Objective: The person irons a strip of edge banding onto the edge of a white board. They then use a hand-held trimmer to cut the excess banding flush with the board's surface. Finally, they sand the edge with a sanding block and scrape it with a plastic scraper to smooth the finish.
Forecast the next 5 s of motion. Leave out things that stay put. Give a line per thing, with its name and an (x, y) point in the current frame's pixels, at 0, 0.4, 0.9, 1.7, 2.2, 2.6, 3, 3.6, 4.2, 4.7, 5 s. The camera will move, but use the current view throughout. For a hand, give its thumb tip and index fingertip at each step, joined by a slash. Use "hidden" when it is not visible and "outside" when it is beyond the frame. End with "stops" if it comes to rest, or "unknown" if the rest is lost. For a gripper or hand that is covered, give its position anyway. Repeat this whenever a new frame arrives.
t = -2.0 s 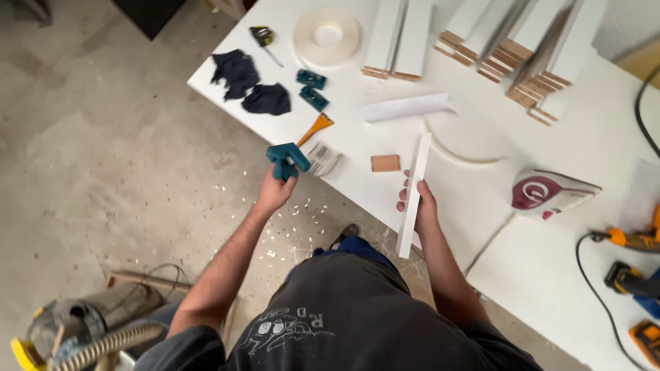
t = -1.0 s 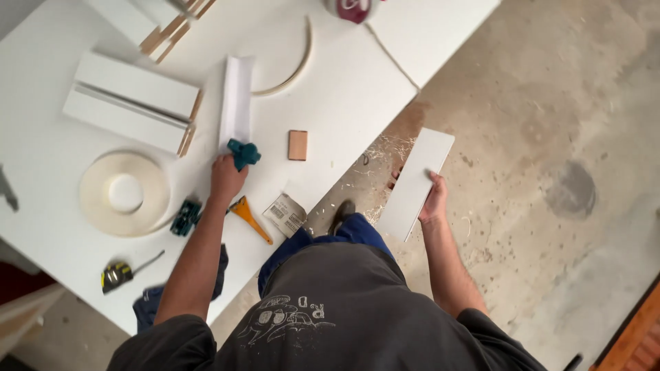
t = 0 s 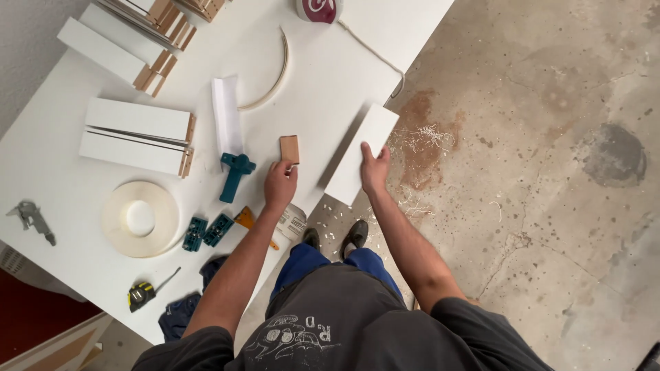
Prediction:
white board with groove: (362, 153) (351, 140) (349, 137) (342, 142) stops
teal edge trimmer half: (218, 230) (218, 230) (218, 230) (229, 222) (289, 207) (309, 201) (276, 203) (280, 203) (250, 214) (247, 224) (275, 213)
teal edge trimmer half: (195, 234) (195, 234) (195, 234) (195, 234) (195, 234) (197, 228) (153, 230) (161, 230) (158, 235) (79, 254) (63, 279)
left hand: (296, 168)/(293, 164) (301, 167)/(293, 148) (259, 184)/(255, 169) (224, 232)/(211, 222) (271, 205)/(277, 204) (198, 245)/(183, 224) (155, 240)/(141, 232) (177, 237)/(157, 233) (174, 234)/(150, 236) (96, 249)/(79, 264) (127, 221)/(101, 222)
right hand: (363, 142)/(375, 142) (355, 130)/(367, 130) (354, 126)/(363, 128) (305, 218)/(302, 221) (277, 213)/(280, 194) (298, 205)/(298, 201) (248, 212)/(249, 210) (252, 211)/(253, 211) (223, 225)/(223, 224) (223, 232)/(224, 231) (254, 217)/(257, 212)

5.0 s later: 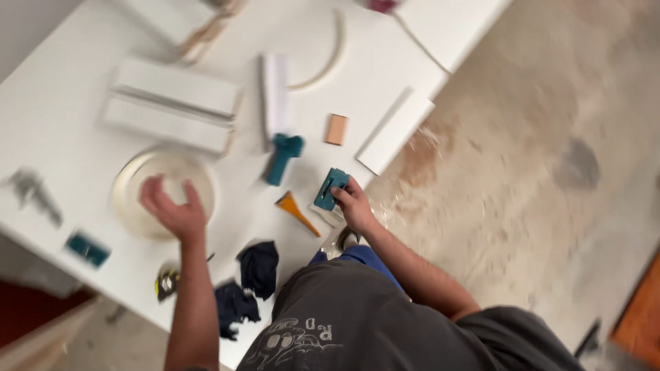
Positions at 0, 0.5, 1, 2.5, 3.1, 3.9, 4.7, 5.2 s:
white board with groove: (396, 131) (399, 127) (409, 126) (416, 124) (420, 121) (422, 114) (421, 129) (417, 127)
teal edge trimmer half: (331, 190) (401, 186) (390, 182) (448, 155) (437, 201) (431, 223) (418, 201) (391, 183)
left hand: (188, 180)/(161, 177) (406, 124)/(404, 98) (418, 128)/(420, 102) (419, 124)/(419, 106) (416, 138)/(421, 103) (421, 127)/(415, 127) (419, 141)/(425, 142) (408, 128)/(414, 108)
right hand: (329, 190)/(333, 185) (405, 183)/(411, 172) (396, 178)/(402, 170) (457, 147)/(461, 149) (454, 193)/(446, 194) (448, 208)/(438, 212) (422, 195)/(427, 187) (395, 179)/(403, 170)

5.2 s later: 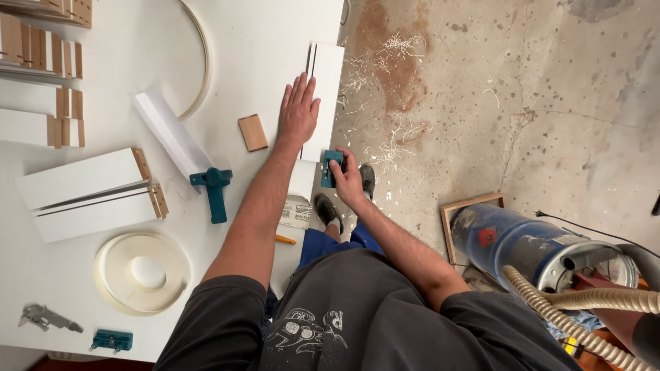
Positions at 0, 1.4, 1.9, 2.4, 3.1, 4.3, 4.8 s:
teal edge trimmer half: (331, 169) (345, 59) (385, 48) (392, 99) (323, 194) (198, 265) (198, 265)
small wooden sanding block: (253, 133) (253, 133) (253, 133) (253, 133) (253, 133) (302, 200) (311, 192)
piece of sandpaper: (296, 212) (296, 212) (296, 212) (296, 212) (296, 212) (289, 206) (347, 173)
left hand: (322, 99)/(314, 78) (319, 100)/(314, 79) (319, 98)/(314, 77) (328, 101)/(313, 74) (328, 181)/(325, 162) (252, 200)/(253, 193) (328, 212)/(317, 195)
right hand: (332, 164)/(336, 149) (342, 50)/(353, 42) (387, 37)/(390, 39) (395, 82)/(391, 71) (328, 189)/(328, 173) (309, 214)/(297, 209) (365, 164)/(322, 181)

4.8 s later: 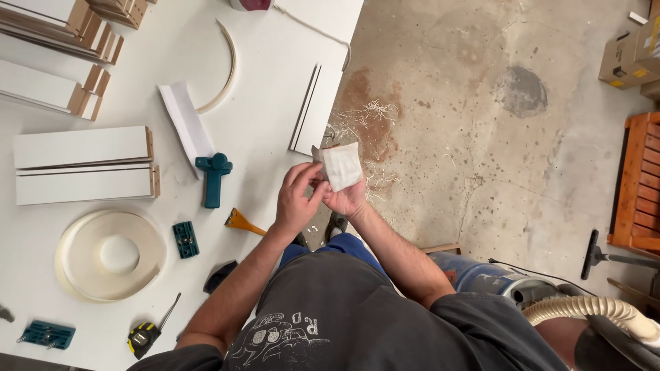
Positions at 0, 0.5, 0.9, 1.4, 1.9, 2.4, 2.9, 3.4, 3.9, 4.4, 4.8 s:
small wooden sanding block: (309, 175) (321, 165) (355, 170) (345, 159) (314, 196) (317, 179) (313, 177) (311, 178) (328, 166) (342, 156) (338, 156)
piece of sandpaper: (339, 166) (306, 169) (312, 171) (311, 171) (318, 173) (316, 155) (320, 154) (328, 170) (303, 175) (344, 154) (339, 155)
left hand: (327, 182)/(320, 163) (299, 177)/(304, 161) (300, 184)/(307, 186) (300, 186)/(311, 183) (294, 165)/(308, 172) (297, 167)/(303, 153) (305, 179)/(311, 162) (314, 185)/(314, 175) (308, 174)/(309, 181) (321, 137)/(318, 134) (324, 97)/(316, 77)
right hand: (357, 156)/(320, 165) (317, 182)/(321, 151) (361, 185)/(340, 158) (345, 169)/(335, 151) (312, 214)/(303, 181) (315, 194)/(317, 165) (309, 190)/(313, 161) (325, 191)/(315, 165) (305, 191)/(303, 173) (341, 151)/(343, 138) (338, 156)/(344, 145)

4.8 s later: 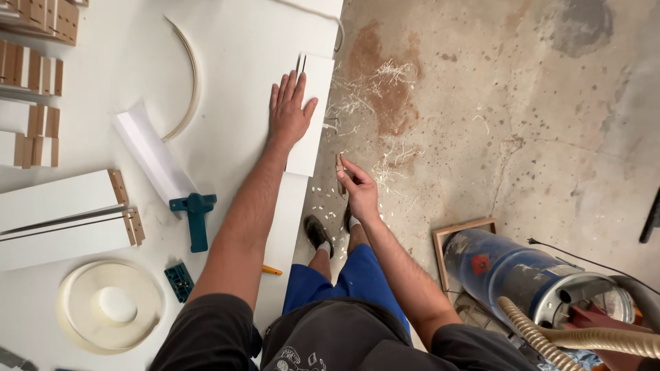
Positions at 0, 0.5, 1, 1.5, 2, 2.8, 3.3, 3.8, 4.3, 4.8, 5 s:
small wooden sanding block: (340, 174) (316, 175) (318, 173) (326, 128) (333, 70) (316, 173) (329, 99) (287, 212) stops
piece of sandpaper: (341, 171) (321, 170) (322, 166) (328, 121) (336, 66) (319, 168) (331, 95) (286, 206) (290, 197) stops
orange plastic scraper: (270, 270) (270, 270) (270, 270) (270, 270) (270, 270) (270, 270) (270, 270) (270, 270) (294, 240) (318, 210) (315, 205)
left hand: (316, 100)/(303, 75) (314, 108)/(300, 83) (307, 104)/(302, 84) stops
right hand: (340, 175)/(346, 160) (310, 184)/(315, 173) (310, 184)/(315, 172) (317, 139)/(317, 132) (327, 81)/(328, 72) (313, 184)/(311, 175) (324, 107)/(322, 101) (279, 222)/(278, 216) (253, 276)/(256, 267) (316, 209)/(317, 217) (314, 203)/(314, 212)

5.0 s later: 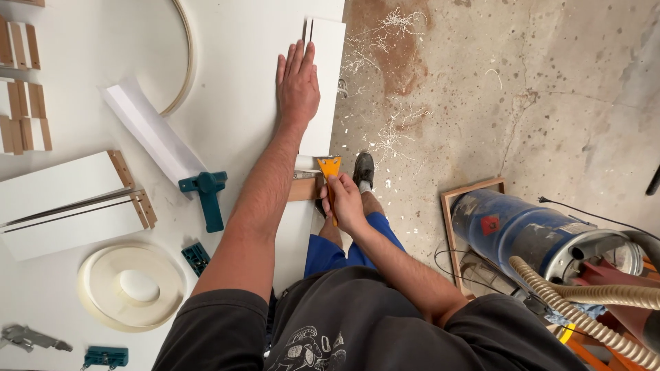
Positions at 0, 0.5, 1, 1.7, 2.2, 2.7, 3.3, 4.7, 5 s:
small wooden sanding block: (302, 190) (302, 190) (302, 190) (302, 190) (302, 190) (302, 190) (302, 190) (346, 144) (333, 140)
piece of sandpaper: (308, 171) (308, 171) (308, 171) (308, 171) (308, 171) (308, 171) (308, 171) (350, 142) (339, 137)
orange plastic scraper: (330, 176) (328, 156) (338, 82) (400, 80) (423, 135) (375, 188) hidden (286, 228) (286, 228)
left hand: (314, 66)/(311, 43) (313, 67)/(311, 44) (312, 66)/(309, 44) (332, 68)/(321, 44) (434, 76)/(428, 88) (450, 122)/(432, 107) (320, 80)/(308, 51) stops
right hand: (331, 175)/(332, 185) (327, 152)/(328, 165) (339, 78)/(337, 83) (404, 88)/(398, 80) (425, 145)/(418, 136) (374, 199)/(375, 192) (270, 228)/(265, 213) (341, 157)/(344, 145) (328, 154)/(328, 142)

